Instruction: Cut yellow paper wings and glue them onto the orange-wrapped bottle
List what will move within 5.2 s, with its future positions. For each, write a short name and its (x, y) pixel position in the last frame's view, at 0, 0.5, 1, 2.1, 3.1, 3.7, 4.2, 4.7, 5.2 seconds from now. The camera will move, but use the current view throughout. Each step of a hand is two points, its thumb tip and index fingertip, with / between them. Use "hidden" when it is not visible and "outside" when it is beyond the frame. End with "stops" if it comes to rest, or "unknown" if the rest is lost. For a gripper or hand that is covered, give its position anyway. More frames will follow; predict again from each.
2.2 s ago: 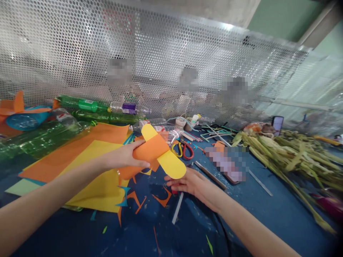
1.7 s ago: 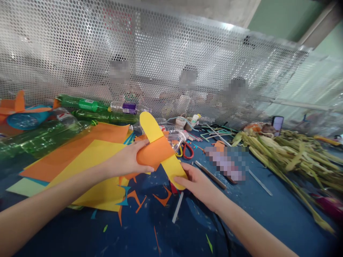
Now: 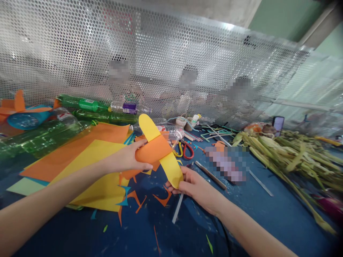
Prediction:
orange-wrapped bottle with yellow wings: (154, 151) (158, 162) (155, 177) (169, 160) (135, 123) (129, 130) (130, 136) stops
left hand: (150, 166)/(149, 140) (154, 179)/(157, 149) (154, 157)/(159, 151) (123, 126)/(143, 128) (115, 126)/(119, 127) (111, 127)/(112, 126) (125, 131)/(126, 126) (139, 142)/(144, 135) (162, 152)/(165, 149)
right hand: (174, 187)/(168, 176) (176, 170)/(174, 170) (179, 167)/(179, 169) (182, 174)/(180, 157) (195, 154)/(192, 152) (186, 161)/(185, 159) (182, 166)/(182, 162) (180, 170)/(178, 166) (170, 203)/(160, 201)

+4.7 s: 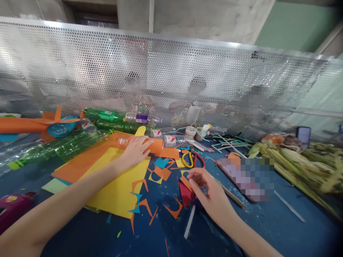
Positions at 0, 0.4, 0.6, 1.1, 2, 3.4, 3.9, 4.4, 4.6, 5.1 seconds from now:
orange paper rectangle: (169, 153) (169, 153) (174, 154) (182, 178) (184, 224) (180, 234) (178, 230) (175, 237) stops
beige pen: (231, 195) (231, 195) (231, 195) (231, 195) (210, 189) (180, 179) (186, 181) (181, 193) (189, 217) (184, 212)
blue glue gun: (197, 200) (197, 200) (197, 200) (209, 204) (206, 197) stops
left hand: (151, 150)/(155, 144) (172, 162)/(175, 159) (172, 158)/(173, 160) (172, 172)/(175, 173) (175, 236)/(179, 228) (169, 215)/(173, 213) (173, 237)/(179, 233) (166, 210)/(174, 196) (170, 227)/(182, 208) (170, 222)/(174, 225)
right hand: (192, 180)/(189, 176) (182, 214)/(172, 210) (178, 230)/(169, 225) (222, 221)/(221, 207) (213, 185)/(212, 185) (196, 198)/(189, 194) (198, 192)/(199, 193) (193, 200)/(187, 208) (186, 225)/(187, 245) (186, 236)/(181, 220)

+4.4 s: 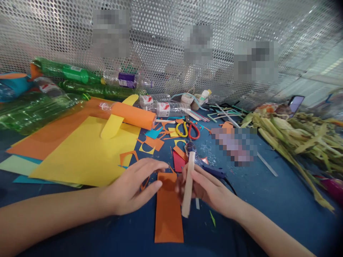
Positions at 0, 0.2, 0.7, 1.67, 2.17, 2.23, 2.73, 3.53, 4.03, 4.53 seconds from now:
orange paper rectangle: (169, 208) (169, 208) (169, 208) (169, 208) (169, 208) (169, 208) (169, 202) (168, 199) (169, 193) (173, 138)
beige pen: (189, 184) (196, 210) (189, 207) (188, 209) (201, 189) (208, 192) (207, 189) (206, 187) (175, 158) (192, 113)
left hand: (158, 183)/(168, 168) (163, 198)/(177, 180) (162, 193)/(166, 195) (168, 207)/(165, 211) (157, 179)/(157, 183) (161, 190)/(158, 193) (162, 240)/(169, 223) (167, 252)/(172, 222) (159, 203)/(157, 200) (155, 149)/(160, 147)
right hand: (190, 172)/(182, 179) (180, 197)/(180, 212) (181, 210)/(176, 193) (178, 209)/(179, 205) (202, 190)/(188, 192) (194, 199)/(184, 193) unknown

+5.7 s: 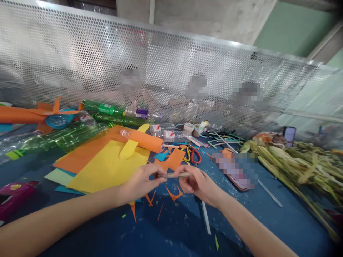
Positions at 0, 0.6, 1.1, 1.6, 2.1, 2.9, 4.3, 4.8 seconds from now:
yellow paper sheet: (108, 170) (108, 170) (115, 167) (114, 179) (150, 193) (155, 192) (149, 194) (160, 195)
beige pen: (177, 175) (197, 146) (199, 161) stops
left hand: (165, 178)/(166, 177) (153, 173)/(148, 165) (121, 198)/(135, 177) (132, 203)/(136, 183) (123, 252)/(136, 207) (121, 212)/(136, 207) (116, 180)/(121, 178) (127, 202)/(132, 203)
right hand: (184, 167)/(177, 174) (201, 156)/(196, 152) (174, 180)/(169, 174) (143, 199)/(141, 193) (184, 217)/(181, 218) (190, 210)/(173, 204) (182, 203)/(173, 188) (190, 229)/(180, 223)

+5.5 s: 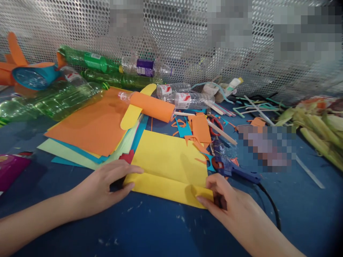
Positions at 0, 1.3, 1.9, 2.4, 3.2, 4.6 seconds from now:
yellow paper sheet: (169, 168) (171, 168) (169, 166) (167, 165) (172, 169) (184, 197)
left hand: (130, 180)/(141, 171) (127, 187)/(144, 187) (125, 193)/(151, 193) (126, 193)/(153, 195) (126, 196)/(143, 201) unknown
right hand: (202, 195)/(208, 192) (201, 195)/(208, 202) (182, 220)/(167, 201) (170, 226)/(160, 198) (224, 241)/(209, 220) (260, 237)/(240, 208)

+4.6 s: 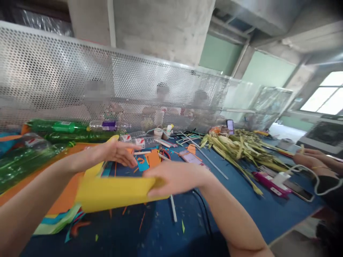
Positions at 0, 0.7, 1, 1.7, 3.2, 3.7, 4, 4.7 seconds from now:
yellow paper sheet: (121, 193) (132, 140) (129, 147) (134, 152) (142, 157) (142, 157) (135, 153) (136, 155)
right hand: (150, 197)/(148, 192) (154, 136)/(153, 134) (149, 141)/(148, 140) (142, 150)/(141, 148) (148, 147)/(145, 148) (147, 146)/(146, 148) (150, 143)/(149, 145) (157, 138)/(158, 140)

